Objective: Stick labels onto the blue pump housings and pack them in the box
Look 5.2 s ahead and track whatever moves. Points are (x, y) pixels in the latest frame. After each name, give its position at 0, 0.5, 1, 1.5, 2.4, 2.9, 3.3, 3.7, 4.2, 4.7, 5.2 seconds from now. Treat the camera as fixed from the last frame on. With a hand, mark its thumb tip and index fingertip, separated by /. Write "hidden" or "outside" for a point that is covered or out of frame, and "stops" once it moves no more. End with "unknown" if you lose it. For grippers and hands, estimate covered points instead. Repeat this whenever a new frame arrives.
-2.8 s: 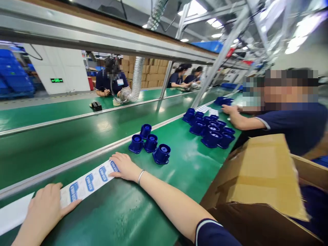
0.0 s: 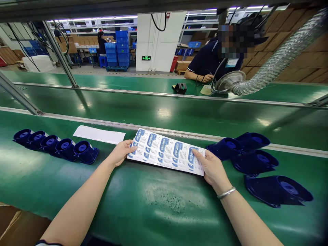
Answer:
stack of blue-and-white label sheets: (165, 156) (165, 158) (165, 157) (166, 156) (166, 158) (166, 159) (160, 154) (160, 147) (170, 148) stops
single strip of blue-and-white labels: (168, 150) (169, 147) (168, 148) (170, 146) (169, 148) (169, 150) (175, 145) (180, 139) (172, 146) (162, 164) (162, 170)
left hand: (139, 147)/(140, 144) (140, 148)/(139, 143) (139, 143)/(140, 144) (139, 153)/(142, 143) (141, 144)/(140, 143) (143, 145)/(141, 144) (138, 142)/(136, 141) (139, 138)/(137, 135) (128, 132)/(133, 126) (134, 160)/(136, 152) (135, 170)/(139, 170)
right hand: (192, 150)/(192, 151) (193, 150)/(193, 150) (193, 149)/(194, 150) (195, 149)/(196, 149) (195, 148)/(195, 149) (195, 148)/(195, 150) (201, 147)/(200, 147) (214, 145)/(210, 143) (215, 150)/(213, 148) (194, 168)/(193, 164) (195, 178)/(190, 178)

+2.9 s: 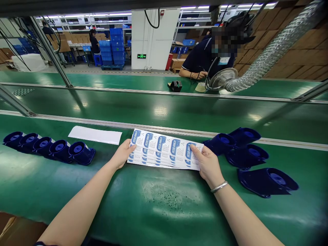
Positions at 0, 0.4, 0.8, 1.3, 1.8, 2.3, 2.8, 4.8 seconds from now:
stack of blue-and-white label sheets: (163, 156) (157, 153) (156, 145) (165, 145) stops
single strip of blue-and-white labels: (166, 148) (171, 143) (176, 136) (168, 144) (158, 162) (158, 168) (159, 167) outside
left hand: (139, 144)/(137, 143) (134, 141)/(132, 141) (136, 137)/(134, 134) (124, 132)/(129, 125) (131, 160)/(132, 152) (132, 169)/(136, 169) (131, 169)/(138, 167) (103, 150)/(114, 151)
right hand: (190, 145)/(190, 147) (196, 144)/(195, 144) (208, 141)/(204, 140) (209, 147)/(207, 145) (190, 165)/(188, 161) (191, 175)/(186, 174) (189, 170)/(180, 166) outside

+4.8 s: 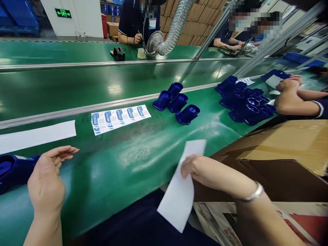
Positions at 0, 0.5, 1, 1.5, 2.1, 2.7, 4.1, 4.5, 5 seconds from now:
single strip of blue-and-white labels: (182, 186) (140, 146) (134, 152) (135, 151) (137, 150) (135, 151) (127, 149) stops
left hand: (46, 155)/(68, 149) (87, 163)/(85, 141) (116, 172)/(119, 164) (117, 169)/(116, 169) (119, 161)/(118, 168) (119, 165)/(116, 169) (112, 157)/(108, 164) (110, 156)/(106, 163) (108, 157)/(104, 163)
right hand: (193, 171)/(184, 181) (153, 145)/(147, 147) (137, 158)/(135, 158) (132, 164)/(135, 161) (132, 158)/(136, 160) (133, 159)/(136, 161) (145, 152)/(147, 152) (142, 148)/(144, 148) (149, 143)/(152, 144)

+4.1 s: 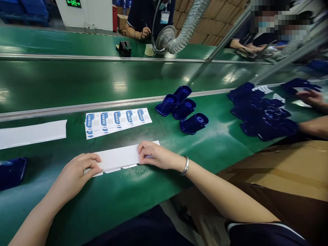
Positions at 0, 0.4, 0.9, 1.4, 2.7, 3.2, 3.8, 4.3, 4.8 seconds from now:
single strip of blue-and-white labels: (120, 158) (119, 156) (119, 155) (120, 155) (118, 151) (142, 133) (121, 149) (122, 151) (124, 152)
right hand: (140, 163)/(142, 164) (137, 157)/(140, 158) (146, 153)/(149, 154) (149, 150)/(152, 152) (148, 142)/(151, 142) (147, 129)/(150, 135) (148, 138)/(152, 139) stops

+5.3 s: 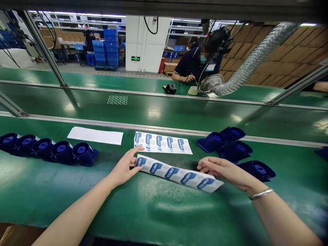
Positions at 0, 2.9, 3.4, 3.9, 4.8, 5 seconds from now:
single strip of blue-and-white labels: (177, 174) hidden hidden (187, 164) stops
blue pump housing: (232, 135) (150, 155) (150, 163) (150, 173) (151, 170) (153, 171)
blue-and-white sticker label: hidden hidden hidden (179, 170) (172, 175) (175, 174)
left hand: (142, 167)/(142, 146) (153, 171)/(152, 153) unknown

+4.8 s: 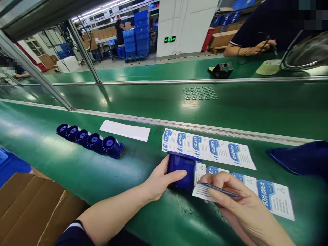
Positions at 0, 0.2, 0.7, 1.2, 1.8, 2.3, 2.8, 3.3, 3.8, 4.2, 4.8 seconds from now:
blue-and-white sticker label: (215, 193) (220, 193) (210, 187) (209, 185) stops
left hand: (188, 173)/(185, 155) (190, 176)/(185, 158) (188, 173)/(184, 155) (186, 171)/(184, 155) (187, 171)/(184, 156) (186, 171)/(185, 156) (188, 172)/(186, 156) (196, 183)/(186, 155) stops
right hand: (210, 189)/(218, 191) (208, 187)/(217, 190) (203, 184)/(208, 184) (201, 182)/(207, 180) (201, 183)/(206, 179) (200, 182)/(206, 180) (201, 181)/(206, 180) (202, 181)/(207, 180) stops

